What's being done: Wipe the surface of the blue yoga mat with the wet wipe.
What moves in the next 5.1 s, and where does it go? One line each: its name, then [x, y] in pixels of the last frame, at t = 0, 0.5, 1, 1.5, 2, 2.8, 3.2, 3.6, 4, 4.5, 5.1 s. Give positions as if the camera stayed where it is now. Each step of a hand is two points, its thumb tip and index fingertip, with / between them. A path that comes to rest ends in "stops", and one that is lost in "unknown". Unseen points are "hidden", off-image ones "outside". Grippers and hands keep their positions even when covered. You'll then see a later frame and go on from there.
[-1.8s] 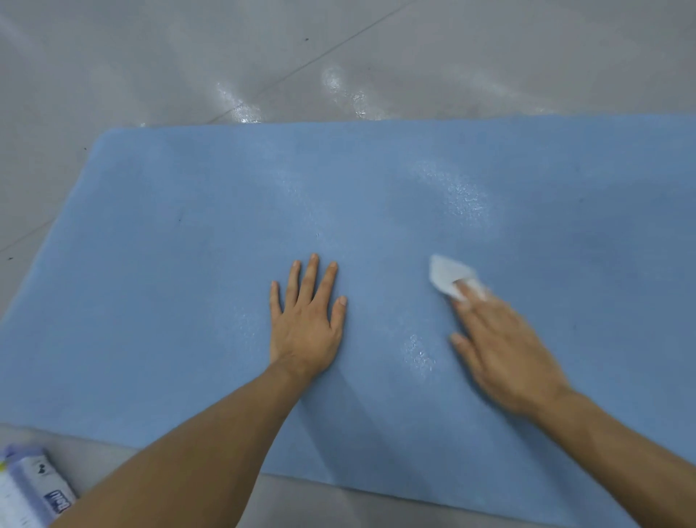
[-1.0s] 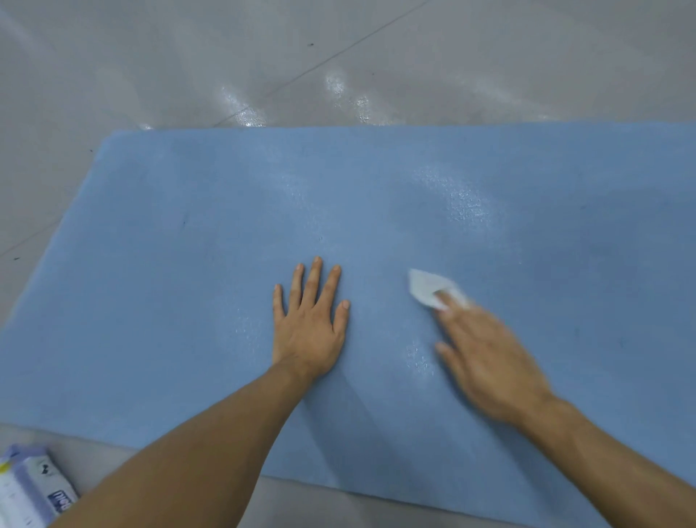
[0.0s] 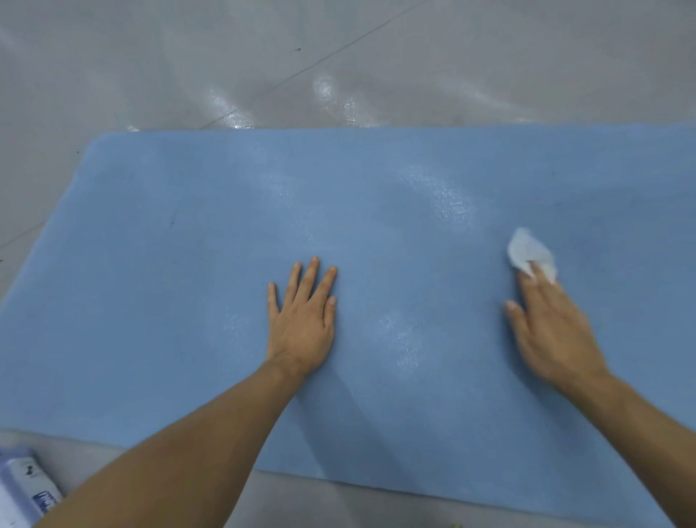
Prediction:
white wet wipe: [531, 255] [394, 386] [552, 300] [540, 300] [404, 375] [427, 326] [516, 217] [412, 234] [508, 185] [504, 232] [413, 351]
left hand: [328, 295]/[328, 265] [362, 294]/[357, 262] [373, 302]/[359, 262] stops
right hand: [514, 302]/[523, 274] [415, 445]/[399, 394] [524, 356]/[534, 313] [534, 349]/[534, 303] [422, 435]/[409, 382] [441, 366]/[433, 332] [498, 248]/[510, 223] [417, 277]/[414, 241] [486, 226]/[502, 194] [506, 276]/[507, 239] [440, 406]/[429, 358]

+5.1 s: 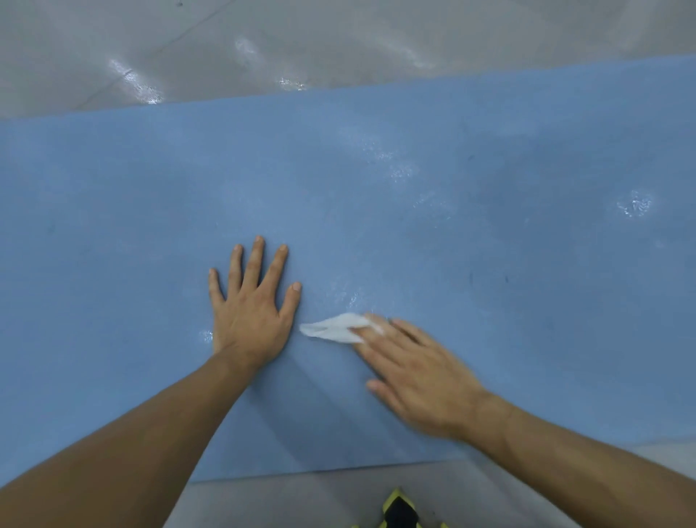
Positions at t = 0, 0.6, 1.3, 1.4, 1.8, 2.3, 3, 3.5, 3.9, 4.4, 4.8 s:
white wet wipe: [341, 328] [416, 297] [478, 288] [419, 339] [522, 270] [460, 240] [422, 185] [510, 128] [467, 126] [392, 112] [475, 88]
left hand: [292, 283]/[277, 245] [313, 279]/[315, 245] [341, 271]/[341, 237] [358, 269]/[355, 233] [378, 266]/[373, 230] [361, 214]/[353, 183] [334, 174]/[315, 144] [331, 170]/[313, 141] stops
right hand: [373, 377]/[359, 332] [426, 363]/[417, 302] [476, 353]/[475, 303] [438, 408]/[425, 355] [517, 330]/[522, 288] [443, 292]/[445, 253] [410, 229]/[417, 193] [476, 157]/[504, 134] [458, 162]/[475, 133] [376, 152]/[386, 122] [458, 121]/[482, 95]

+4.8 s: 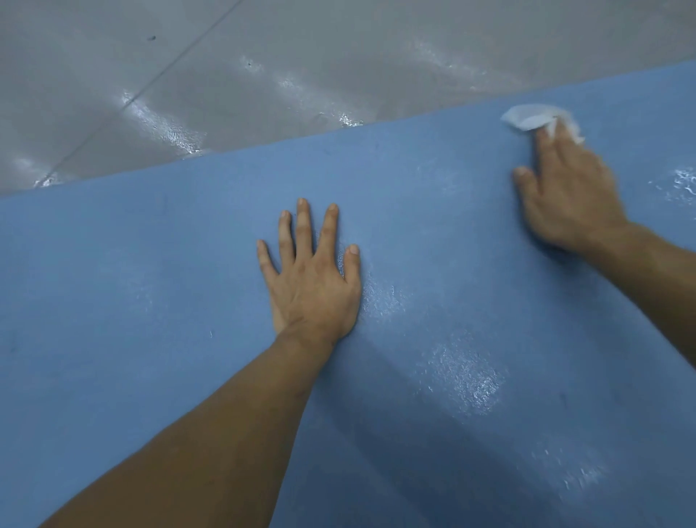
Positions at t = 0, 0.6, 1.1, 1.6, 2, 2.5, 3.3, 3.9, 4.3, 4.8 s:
white wet wipe: [543, 120] [400, 129] [518, 106] [550, 104] [401, 189] [524, 158] [430, 239] [451, 203] [266, 309] [272, 225]
left hand: [347, 246]/[325, 205] [349, 246]/[327, 204] [352, 245]/[331, 203] [347, 247]/[324, 208] [347, 247]/[325, 206] [348, 245]/[328, 204] [336, 323]/[321, 266] [196, 420]/[180, 363] [168, 435]/[144, 383] [167, 435]/[141, 385]
right hand: [521, 168]/[550, 126] [390, 170]/[395, 124] [482, 157]/[509, 109] [524, 155]/[551, 115] [408, 251]/[402, 205] [489, 218]/[509, 175] [408, 306]/[421, 253] [423, 259]/[446, 210] [282, 377]/[276, 316] [260, 287]/[269, 228]

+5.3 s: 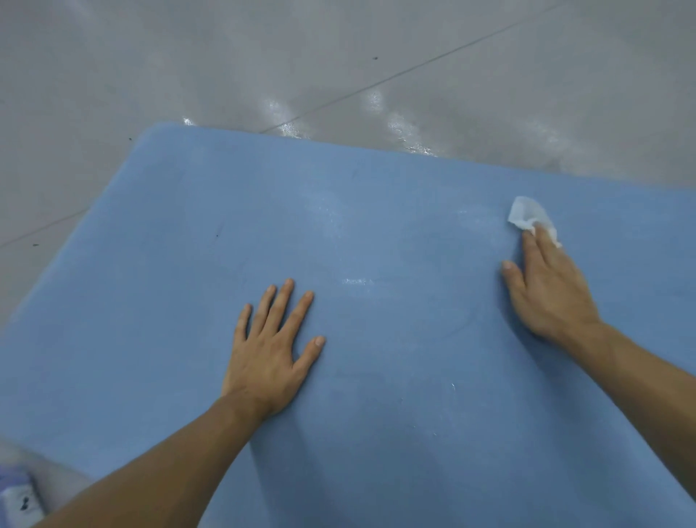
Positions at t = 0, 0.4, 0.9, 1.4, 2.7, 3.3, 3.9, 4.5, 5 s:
white wet wipe: [531, 218] [420, 322] [422, 322] [575, 306] [543, 371] [472, 395] [506, 363] [544, 297] [534, 284]
left hand: [315, 336]/[306, 292] [314, 339]/[303, 296] [328, 380]/[319, 333] [342, 395]/[334, 345] [371, 422]/[364, 369] stops
right hand: [507, 261]/[531, 236] [432, 380]/[433, 334] [420, 397]/[423, 344] [543, 364]/[566, 328] [547, 438]/[551, 382] [479, 480]/[478, 413] [485, 435]/[493, 371] [501, 342]/[523, 305] [521, 337]/[534, 297]

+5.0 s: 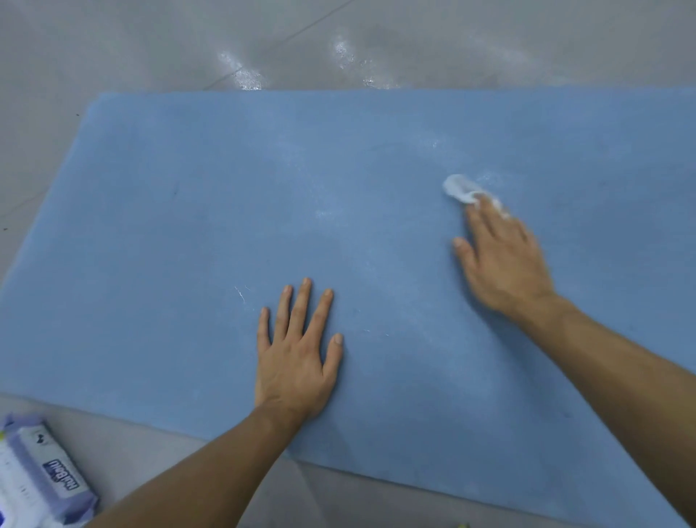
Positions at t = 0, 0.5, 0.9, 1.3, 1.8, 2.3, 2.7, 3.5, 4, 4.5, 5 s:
white wet wipe: [470, 192] [409, 247] [386, 261] [318, 266] [276, 275] [287, 285] [282, 270] [280, 257] [203, 252] [427, 311] [241, 272]
left hand: [333, 335]/[323, 291] [334, 335]/[325, 292] [373, 244]/[394, 261] [305, 246]/[299, 250] [288, 293]/[283, 274] [288, 326]/[293, 287] [295, 298]/[300, 277] [288, 289]/[294, 271] [217, 275]/[219, 258] [420, 363]/[441, 340] [250, 307]/[260, 281]
right hand: [459, 242]/[474, 207] [388, 300]/[396, 264] [440, 239]/[397, 234] [445, 255]/[421, 264] [434, 296]/[449, 256] [436, 295]/[451, 256] [436, 295]/[451, 254] [434, 296]/[448, 255] [451, 314]/[459, 266] [472, 316]/[475, 277] [476, 322]/[484, 280]

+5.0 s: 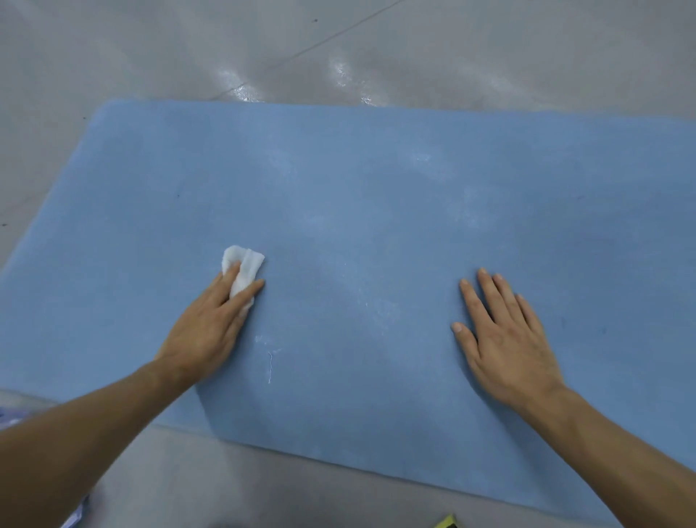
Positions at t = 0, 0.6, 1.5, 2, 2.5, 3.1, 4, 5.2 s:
white wet wipe: [241, 270] [250, 278] [261, 243] [412, 291] [264, 215] [378, 245] [374, 296] [257, 219]
left hand: [250, 304]/[259, 280] [241, 315]/[253, 286] [265, 262]/[265, 238] [395, 329]/[420, 300] [275, 241]/[273, 220] [383, 295]/[386, 254] [364, 329]/[371, 285] [283, 254]/[261, 220]

